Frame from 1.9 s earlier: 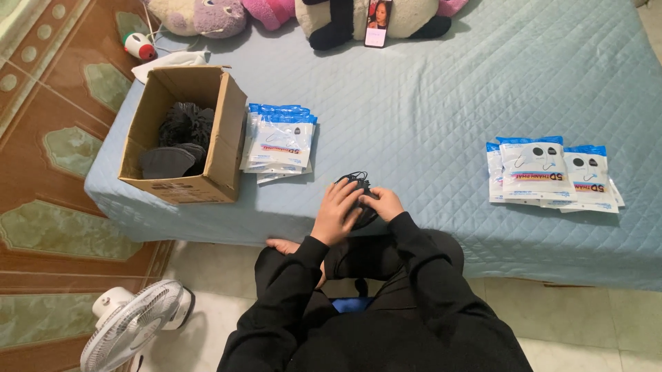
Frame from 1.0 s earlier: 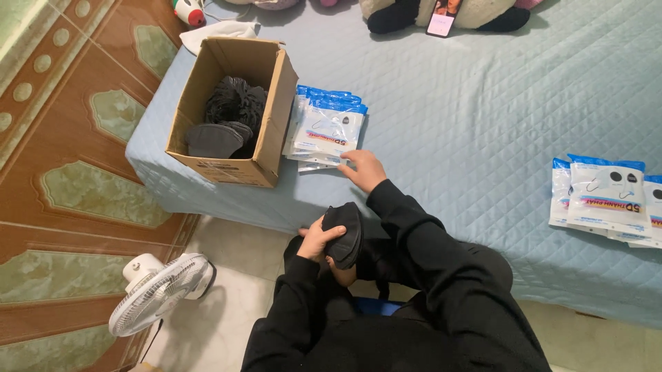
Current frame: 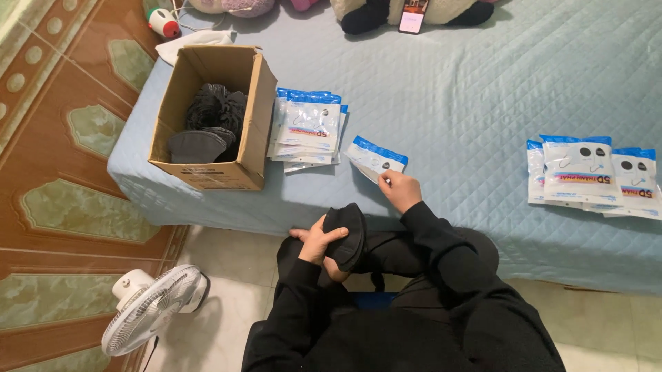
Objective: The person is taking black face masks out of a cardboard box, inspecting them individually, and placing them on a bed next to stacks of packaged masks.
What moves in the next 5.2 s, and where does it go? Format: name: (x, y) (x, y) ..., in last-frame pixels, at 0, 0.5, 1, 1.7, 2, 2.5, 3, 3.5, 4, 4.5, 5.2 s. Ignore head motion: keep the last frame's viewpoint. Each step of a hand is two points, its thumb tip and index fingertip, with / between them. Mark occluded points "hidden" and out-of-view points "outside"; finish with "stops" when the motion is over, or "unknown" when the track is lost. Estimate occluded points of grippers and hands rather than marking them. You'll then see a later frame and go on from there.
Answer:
stack of black face masks: (345, 235) (355, 238) (354, 241) (357, 243) (359, 244) (357, 244) (357, 235) hidden hidden hidden hidden
white and blue mask pouch: (374, 162) (373, 196) (380, 201) (382, 209) (381, 211) (380, 208) (386, 205) (370, 214) (382, 197) (464, 165) (473, 166)
left hand: (350, 230)/(343, 214) (360, 234)/(353, 213) (364, 235)/(349, 207) (354, 219)/(353, 216) (356, 220)/(356, 219) (349, 219)/(348, 222) (368, 234)/(367, 235) (363, 218)/(358, 210) (365, 216)/(366, 209) (346, 230)/(350, 223) (344, 252)/(340, 250)
right hand: (379, 177)/(383, 182) (370, 215)/(372, 217) (366, 223)/(370, 227) (365, 231)/(367, 233) (365, 233)/(367, 236) (366, 235)/(367, 237) (369, 230)/(370, 232) (367, 239)/(374, 222) (388, 211)/(389, 207) (479, 182)/(488, 187) (430, 198)/(428, 201)

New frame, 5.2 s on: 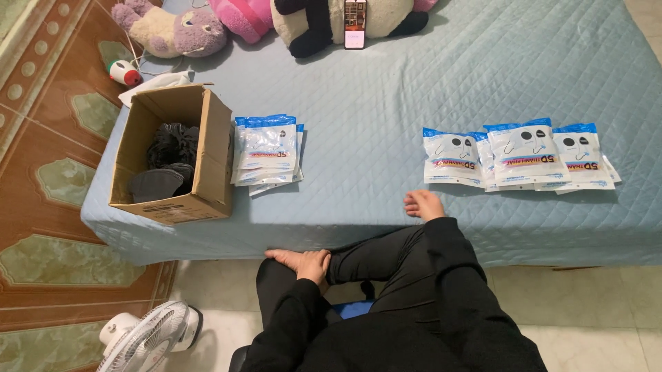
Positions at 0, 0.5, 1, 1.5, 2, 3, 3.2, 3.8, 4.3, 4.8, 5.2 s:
bundle of black face masks: (156, 185) (156, 185) (156, 185) (156, 185) (156, 185) (156, 185) (156, 185) (147, 174) (137, 175) (177, 169) (322, 195)
left hand: (333, 254)/(329, 253) (323, 258)/(320, 249) (329, 273)/(310, 251) (330, 282)/(319, 253) (330, 280)/(325, 251) (152, 163)/(159, 145) (155, 165)/(165, 159) (155, 170)/(161, 163) (123, 172)/(133, 170) (185, 174)/(165, 161) (322, 194)/(314, 187)
right hand: (410, 191)/(409, 195) (390, 194)/(386, 196) (390, 193)/(385, 196) (389, 193)/(385, 196) (388, 194)/(383, 197) (380, 188)/(378, 190) (381, 189)/(378, 192) (385, 191)/(383, 193) (387, 192)/(384, 194) (382, 189)/(379, 192) (368, 215)/(339, 227)

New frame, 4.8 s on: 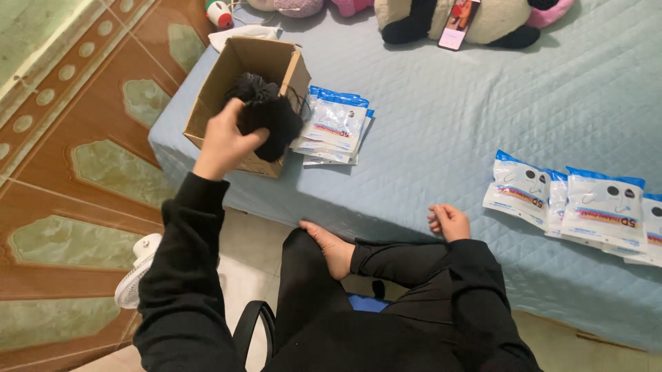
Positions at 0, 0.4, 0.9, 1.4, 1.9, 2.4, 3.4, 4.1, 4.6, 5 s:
bundle of black face masks: (270, 126) (387, 193) (411, 216) (411, 212) (411, 213) (420, 214) (441, 212) (432, 211) stops
single black face mask: hidden hidden hidden hidden hidden (426, 218) (415, 193) (399, 202) (405, 201) (405, 203)
left hand: (267, 133)/(255, 115) (386, 192)/(377, 182) (413, 220)/(399, 210) (408, 218)/(396, 208) (409, 220)/(395, 210) (400, 214)/(384, 196) (376, 188)/(373, 185) (368, 200)/(369, 188) (396, 211)/(394, 190) (397, 213)/(396, 191)
right hand: (435, 205)/(431, 207) (421, 227)/(384, 229) (429, 206)/(413, 205) (416, 209)/(408, 204) (415, 211)/(408, 207) (424, 208)/(417, 203) (443, 209)/(440, 200) (447, 206)/(435, 202) (445, 206)/(430, 203) (442, 207)/(428, 206)

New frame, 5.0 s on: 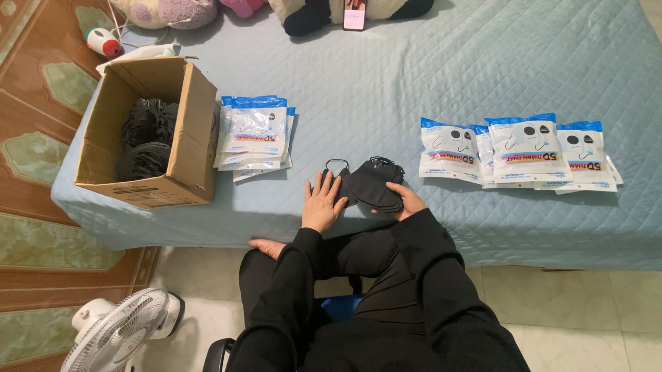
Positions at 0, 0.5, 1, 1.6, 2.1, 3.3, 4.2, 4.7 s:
bundle of black face masks: (374, 185) (373, 185) (374, 185) (375, 186) (386, 178) stops
single black face mask: hidden hidden hidden (367, 187) (335, 167) (333, 183) stops
left hand: (347, 198)/(341, 177) (347, 198)/(340, 177) (333, 185)/(333, 173) (350, 190)/(347, 185) (316, 177)/(313, 174) (317, 190)/(313, 181) stops
right hand: (387, 181)/(375, 183) (381, 183)/(374, 183) (380, 185)/(373, 182) (377, 187)/(373, 180) (387, 176)/(382, 175) stops

